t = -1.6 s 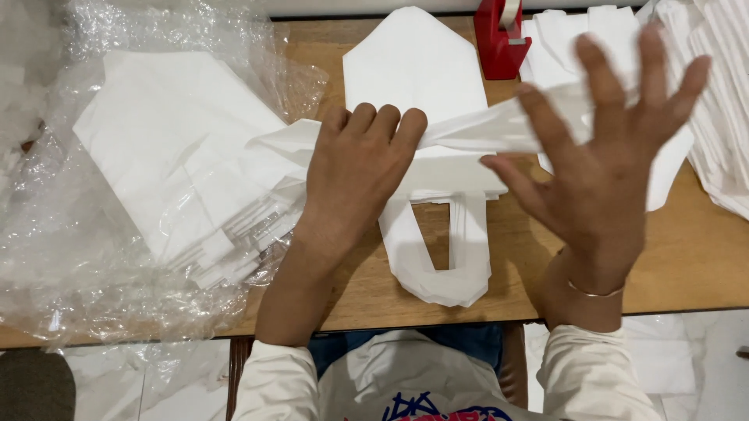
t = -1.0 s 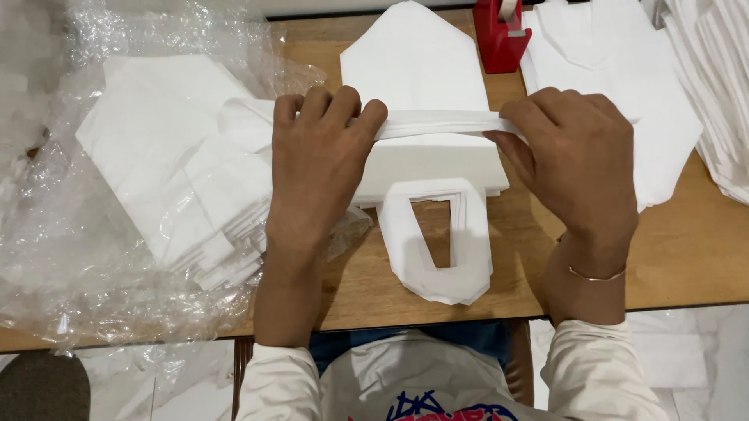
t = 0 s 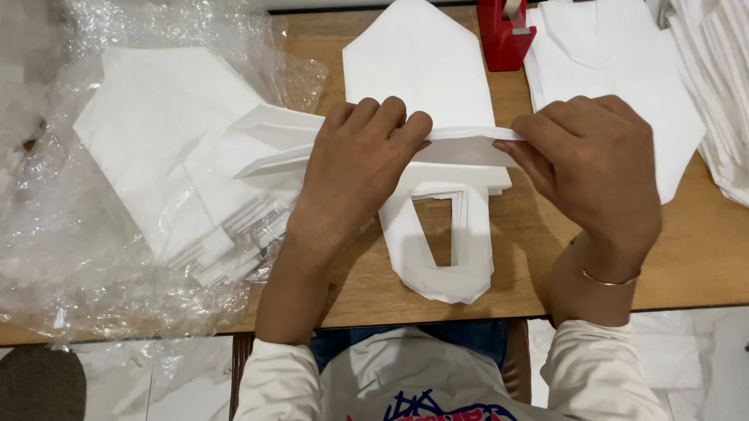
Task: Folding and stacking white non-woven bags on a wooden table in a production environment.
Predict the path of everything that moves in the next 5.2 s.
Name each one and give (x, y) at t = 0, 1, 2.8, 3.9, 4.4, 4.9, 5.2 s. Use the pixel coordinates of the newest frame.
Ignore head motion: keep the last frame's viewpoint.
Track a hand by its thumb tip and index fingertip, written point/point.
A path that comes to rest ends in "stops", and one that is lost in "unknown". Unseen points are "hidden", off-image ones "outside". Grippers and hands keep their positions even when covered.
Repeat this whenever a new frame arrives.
white non-woven bag bundle: (442, 143) (430, 131) (296, 298) (224, 246) (228, 238) (206, 222) (183, 208)
left hand: (414, 130)/(406, 134) (351, 121)/(381, 115) (196, 180)/(191, 205) (307, 269)/(270, 217) (280, 188)/(251, 160) (281, 192)/(254, 160) (300, 281)/(276, 232)
right hand: (501, 135)/(528, 136) (483, 142)/(483, 120) (366, 306)/(330, 259) (299, 209)/(281, 197) (321, 237)/(320, 195) (337, 244)/(330, 216) (320, 226)/(318, 199)

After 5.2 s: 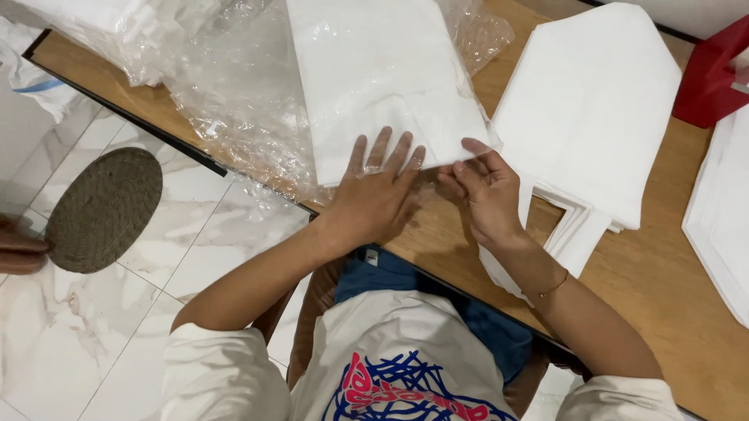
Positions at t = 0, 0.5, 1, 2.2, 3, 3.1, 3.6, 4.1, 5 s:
white non-woven bag bundle: (380, 82) (373, 58) (374, 47) (375, 39) stops
white non-woven bag bundle: (588, 115) (588, 115) (588, 115) (601, 110) (624, 105) (634, 99) (639, 102) (610, 90) (586, 133)
left hand: (420, 198)/(421, 148) (376, 158)/(395, 105) (389, 171)/(395, 127) (560, 145)/(537, 115) (566, 110)/(564, 94) (568, 109)/(567, 82) (577, 132)/(574, 91) (571, 128)/(573, 99) (578, 223)/(608, 202)
right hand: (456, 165)/(465, 141) (397, 177)/(404, 130) (393, 155)/(399, 111) (631, 185)/(659, 172) (700, 170)/(723, 155) (719, 169)/(732, 158) (679, 172)/(725, 164) (656, 173)/(660, 162) (731, 174)/(721, 163)

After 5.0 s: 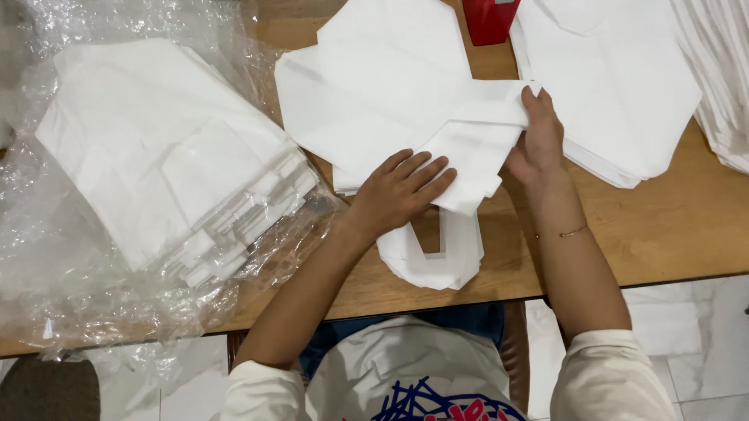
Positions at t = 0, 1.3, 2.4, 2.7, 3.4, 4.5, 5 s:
white non-woven bag bundle: (404, 117) (448, 121) (418, 127) (364, 142) (301, 271) (250, 256) (246, 235)
left hand: (444, 203)/(454, 171) (449, 120)/(414, 99) (355, 121)/(363, 143) (294, 218)/(254, 194) (176, 203)/(176, 227) (287, 307)/(246, 269) (282, 232)/(255, 192)
right hand: (528, 91)/(520, 82) (546, 116)/(556, 105) (475, 122)/(451, 121) (418, 158)/(417, 130) (362, 306)/(338, 252) (229, 220)/(235, 198) (258, 213)/(274, 184)

